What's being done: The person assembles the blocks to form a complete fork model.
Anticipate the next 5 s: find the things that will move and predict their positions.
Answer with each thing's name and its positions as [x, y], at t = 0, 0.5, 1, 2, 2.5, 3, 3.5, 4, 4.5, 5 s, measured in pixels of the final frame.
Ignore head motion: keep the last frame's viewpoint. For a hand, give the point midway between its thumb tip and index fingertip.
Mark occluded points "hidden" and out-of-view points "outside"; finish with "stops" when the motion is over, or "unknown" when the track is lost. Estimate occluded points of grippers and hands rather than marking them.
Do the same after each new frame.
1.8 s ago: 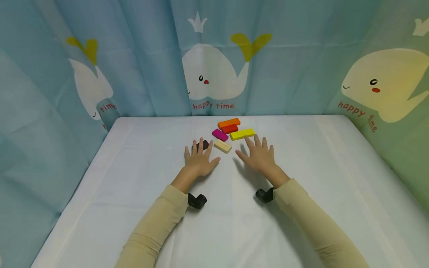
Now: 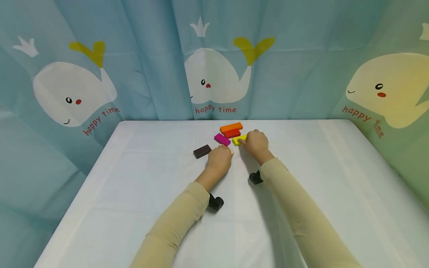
natural wood block: [227, 151] [227, 153] [228, 156] [230, 163] [231, 168] [232, 174] [233, 182] [233, 186] stops
yellow block: [244, 139] [244, 141] [243, 144] [243, 148] [242, 150] [240, 154] [238, 157] [236, 157] [233, 158] [232, 161]
left hand: [237, 152] [238, 154] [240, 158] [241, 166] [242, 172] [243, 180] [244, 185] [244, 189] stops
right hand: [252, 144] [253, 146] [253, 148] [253, 151] [252, 154] [251, 158] [249, 161] [246, 161] [243, 161] [242, 163]

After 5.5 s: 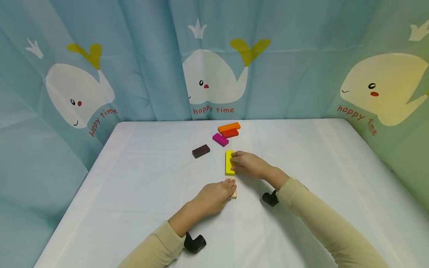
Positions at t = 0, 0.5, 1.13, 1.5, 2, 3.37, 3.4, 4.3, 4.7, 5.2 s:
right hand: [240, 165] [240, 169] [240, 172] [240, 173] [239, 175] [238, 144] [238, 144] [244, 130] stops

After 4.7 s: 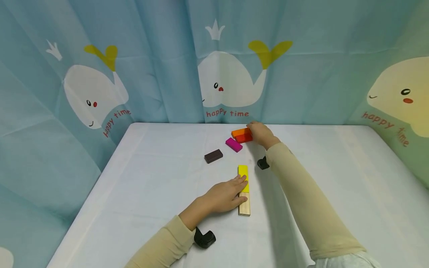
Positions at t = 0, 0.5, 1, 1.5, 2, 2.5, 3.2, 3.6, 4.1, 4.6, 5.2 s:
orange block: [243, 132] [242, 132] [250, 131] [260, 134] [269, 138] [272, 141] [272, 145] [271, 146] stops
right hand: [258, 131] [257, 134] [266, 133] [278, 135] [287, 140] [290, 143] [290, 146] [289, 148] [288, 149] stops

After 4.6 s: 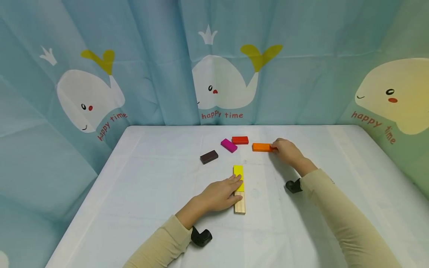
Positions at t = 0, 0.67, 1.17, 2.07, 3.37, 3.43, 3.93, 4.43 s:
orange block: [264, 147] [263, 149] [261, 151] [256, 153] [249, 156] [249, 156] [246, 158] [245, 158]
right hand: [281, 149] [280, 150] [277, 152] [273, 155] [266, 159] [266, 159] [263, 160] [262, 160]

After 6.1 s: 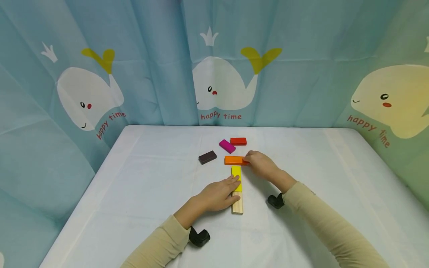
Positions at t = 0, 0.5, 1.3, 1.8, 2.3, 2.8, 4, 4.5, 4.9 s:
right hand: [253, 163] [253, 165] [252, 166] [252, 165] [252, 166] [249, 162] [246, 149] [243, 148] [247, 148]

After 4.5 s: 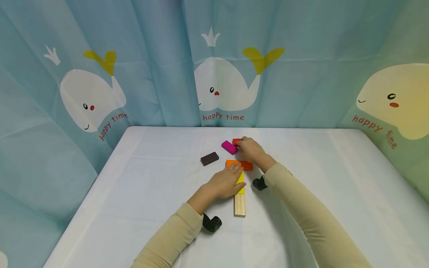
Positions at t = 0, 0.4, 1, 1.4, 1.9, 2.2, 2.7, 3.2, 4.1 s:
red block: [241, 142] [243, 143] [246, 145] [247, 145] [248, 145] [248, 146] [249, 146] [250, 146] [252, 149]
right hand: [246, 149] [250, 149] [254, 150] [254, 152] [255, 152] [256, 153] [257, 153] [258, 154] [261, 157]

